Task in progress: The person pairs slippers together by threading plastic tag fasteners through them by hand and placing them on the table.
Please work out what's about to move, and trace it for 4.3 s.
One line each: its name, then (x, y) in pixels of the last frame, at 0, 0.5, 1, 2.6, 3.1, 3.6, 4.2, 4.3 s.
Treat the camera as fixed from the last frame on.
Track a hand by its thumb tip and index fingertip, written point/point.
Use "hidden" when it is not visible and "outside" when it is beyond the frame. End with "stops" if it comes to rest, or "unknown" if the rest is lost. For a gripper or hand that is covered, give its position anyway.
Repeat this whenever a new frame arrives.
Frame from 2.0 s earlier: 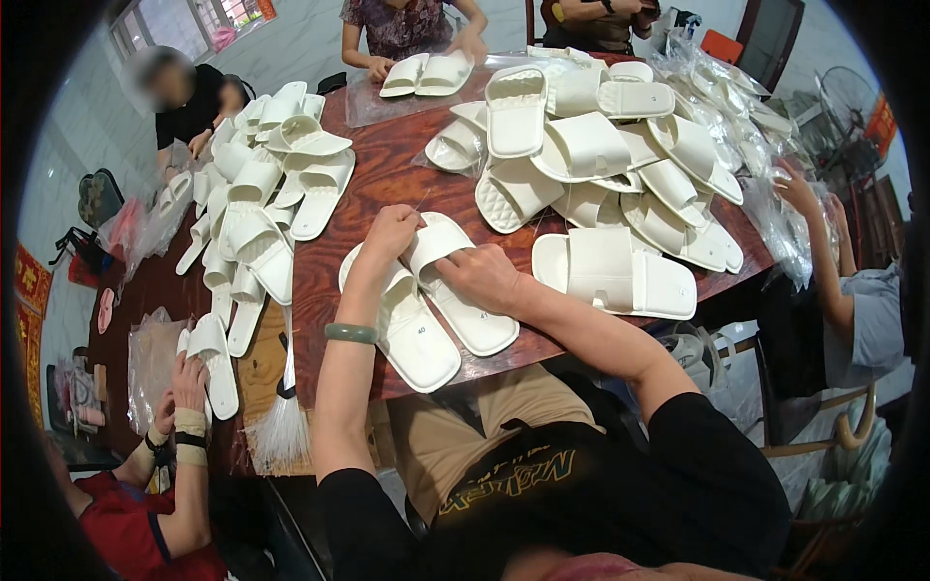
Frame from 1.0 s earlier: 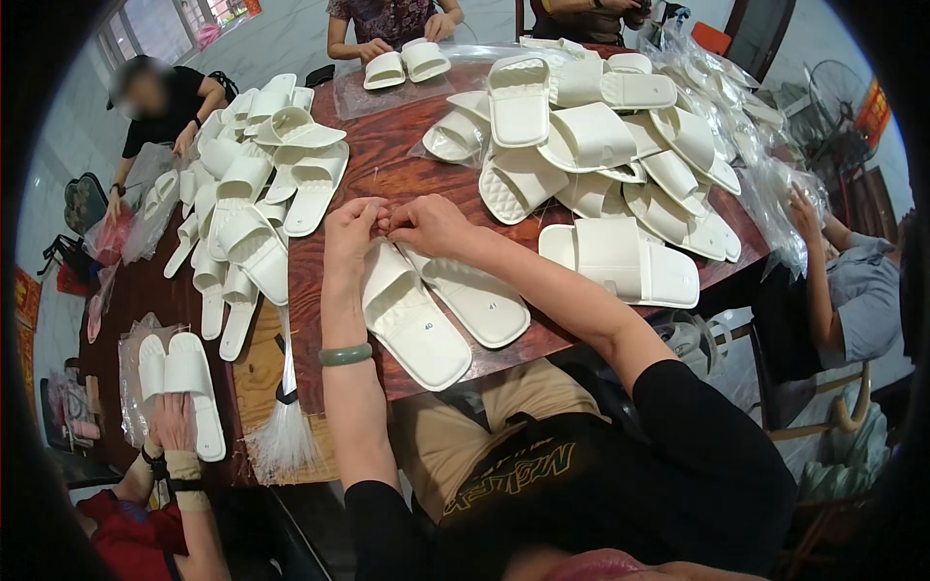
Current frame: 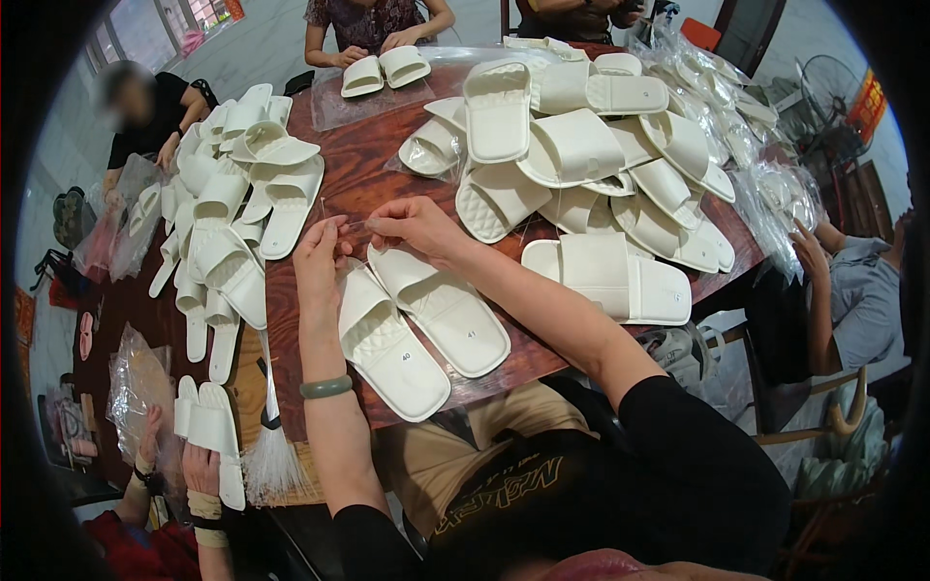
left hand: (333, 221)/(345, 218) (333, 221)/(345, 218) (334, 217)/(346, 210) (343, 211)/(353, 214) (337, 218)/(347, 209) (362, 216)/(368, 210) (352, 220)/(361, 218) (353, 220)/(362, 218)
right hand: (372, 222)/(368, 228) (372, 224)/(369, 228) (378, 212)/(374, 213) (407, 181)/(395, 178) (377, 221)/(374, 221) (394, 215)/(387, 214) (382, 220)/(379, 223) (382, 221)/(379, 223)

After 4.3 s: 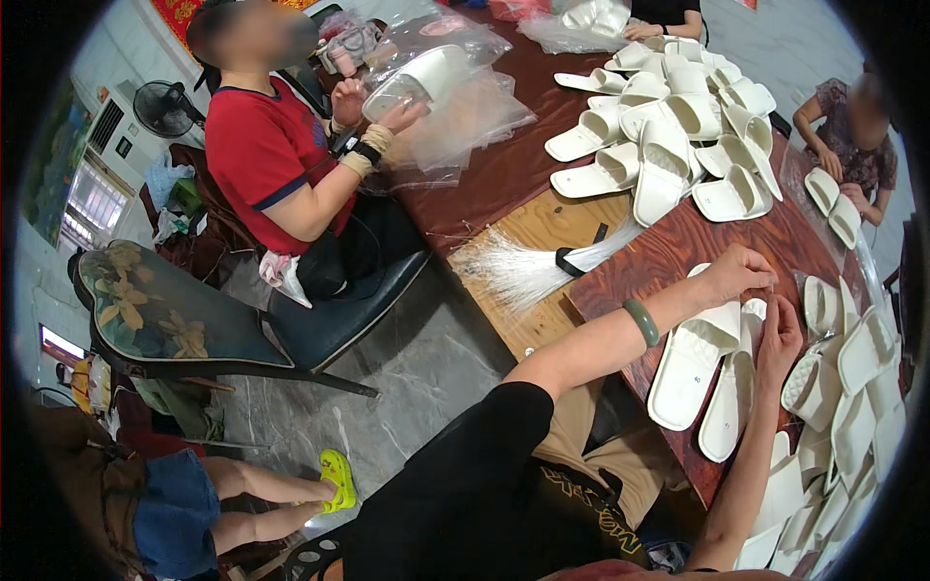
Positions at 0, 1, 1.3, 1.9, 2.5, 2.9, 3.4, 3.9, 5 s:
left hand: (772, 278)/(773, 284) (770, 284)/(773, 287) (772, 284)/(774, 286) (769, 294)/(769, 296) (768, 293)/(769, 295) (768, 295)/(769, 298) (751, 287)/(755, 288) (751, 286)/(754, 286) (719, 178)/(735, 175)
right hand: (773, 301)/(768, 297) (776, 298)/(769, 296) (775, 299)/(769, 297) (774, 302)/(768, 300) (775, 300)/(769, 303) (771, 302)/(765, 304) (762, 296)/(756, 298) (759, 296)/(754, 301) (784, 301)/(787, 294)

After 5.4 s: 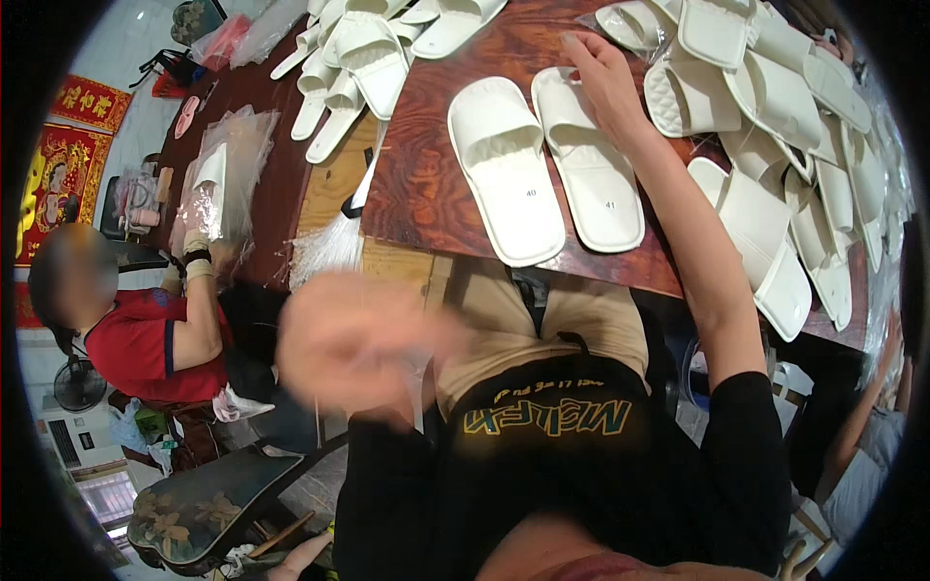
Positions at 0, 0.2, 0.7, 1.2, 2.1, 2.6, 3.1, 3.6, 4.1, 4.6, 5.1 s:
white slipper, size 40: (504, 168) (504, 168) (439, 136) (283, 165) (284, 177) stops
white slipper, size 41: (589, 163) (589, 163) (518, 174) (324, 176) stops
thin clear plastic tag fastener: hidden hidden hidden hidden hidden (412, 350) hidden hidden hidden hidden (735, 250)
left hand: (423, 375)/(440, 316) (549, 175)/(497, 168) (488, 138)/(471, 148) (298, 161)/(295, 170) (344, 209)/(380, 187) (228, 376)/(224, 330) (291, 400)/(306, 318) (386, 294)/(434, 222) (567, 319)/(583, 284) (703, 44)/(709, 5) (726, 7)/(764, 10)
right hand: (565, 35)/(559, 38) (569, 15)/(556, 15) (465, 196)/(436, 182) (456, 198)/(447, 194) (454, 197)/(446, 210) (481, 340)/(480, 334) (530, 311)/(533, 314) (545, 286)/(545, 289) (548, 343)/(537, 325) (727, 291)/(732, 284) (742, 261)/(742, 251)

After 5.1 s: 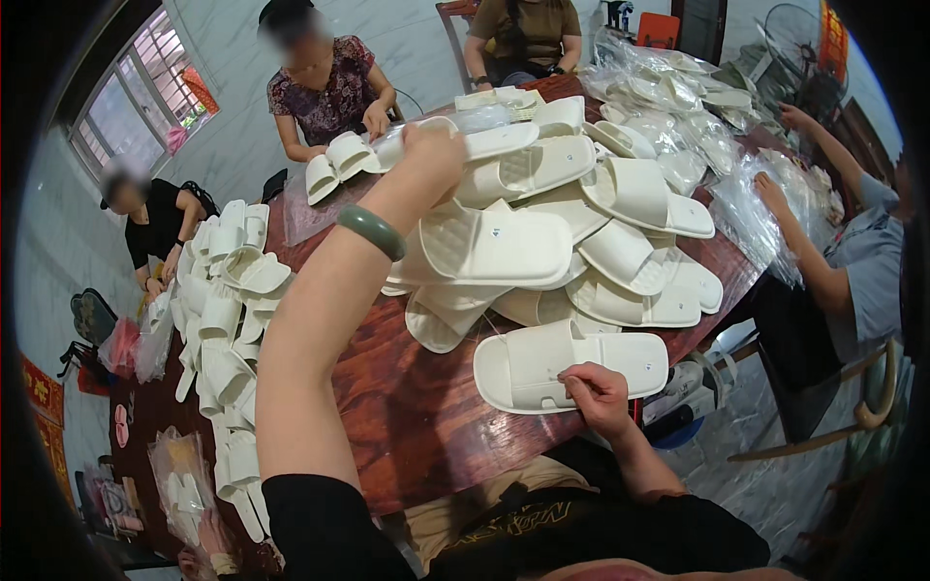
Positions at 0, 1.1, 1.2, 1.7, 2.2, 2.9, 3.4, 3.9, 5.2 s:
white slipper, size 41: (477, 244) (477, 244) (413, 417) (366, 461) stops
white slipper, size 41: (465, 142) (397, 439) (400, 436) (389, 428) stops
thin clear plastic tag fastener: (555, 381) hidden hidden (363, 483) (357, 450) (352, 447) (352, 447) (349, 436) (312, 391)
left hand: (431, 186)/(465, 144) (381, 429)/(377, 429) (383, 428)/(381, 429) (358, 507)/(351, 502) (347, 461)/(361, 467) (345, 453)/(361, 459) (349, 456)/(364, 463) (297, 385)/(307, 393) (304, 368)/(313, 365)
right hand: (567, 383)/(561, 377) (560, 367)/(555, 350) (519, 395)/(514, 381) (388, 468)/(378, 462) (434, 506)/(426, 499) (393, 493)/(391, 485) (403, 497)/(407, 493) (363, 448)/(371, 447) (364, 448)/(362, 443)

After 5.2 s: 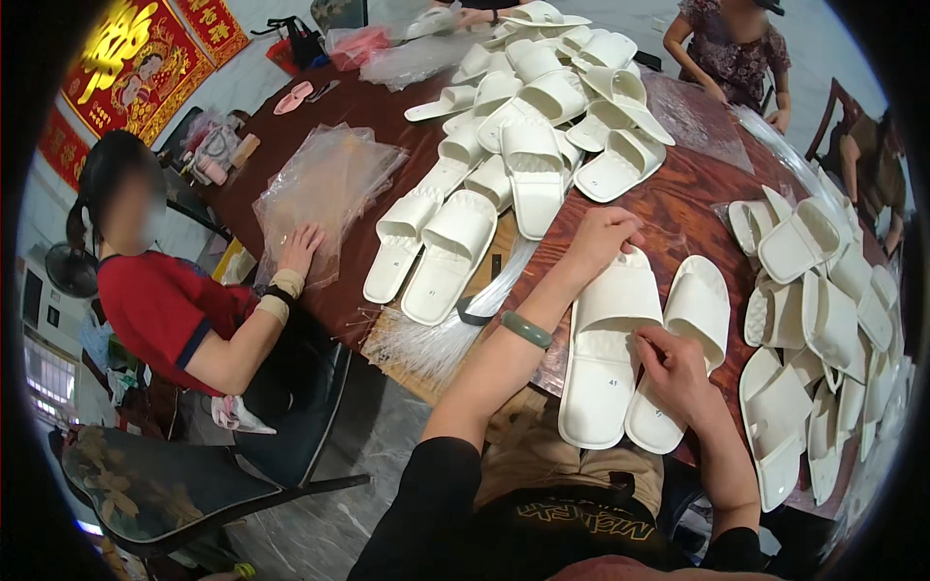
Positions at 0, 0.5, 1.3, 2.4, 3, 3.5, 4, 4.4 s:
thin clear plastic tag fastener: (636, 250) hidden hidden (676, 223) (670, 214) (692, 219) (687, 227) (684, 228)
left hand: (637, 224)/(641, 229) (705, 232)/(704, 238) (696, 266)/(691, 273) (674, 207)/(677, 214) (661, 197)/(669, 201) (674, 214)/(678, 212) (681, 219)/(681, 222) (675, 219)/(677, 221)
right hand: (643, 344)/(641, 337) (670, 393)/(674, 370) (627, 417)/(632, 403) (678, 231)/(683, 222) (685, 228)/(677, 221) (710, 233)/(697, 226) (697, 239)/(691, 231) (689, 233)/(683, 229)

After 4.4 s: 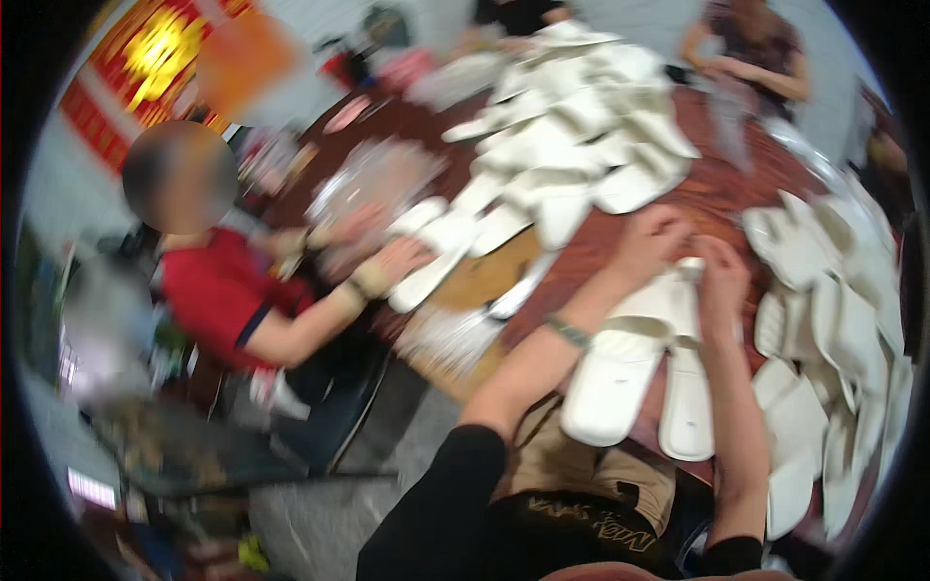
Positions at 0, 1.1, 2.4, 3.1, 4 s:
left hand: (687, 225)/(691, 227) (674, 225)/(679, 224) (683, 225)/(691, 228) (606, 188)/(579, 175) (683, 232)/(686, 240)

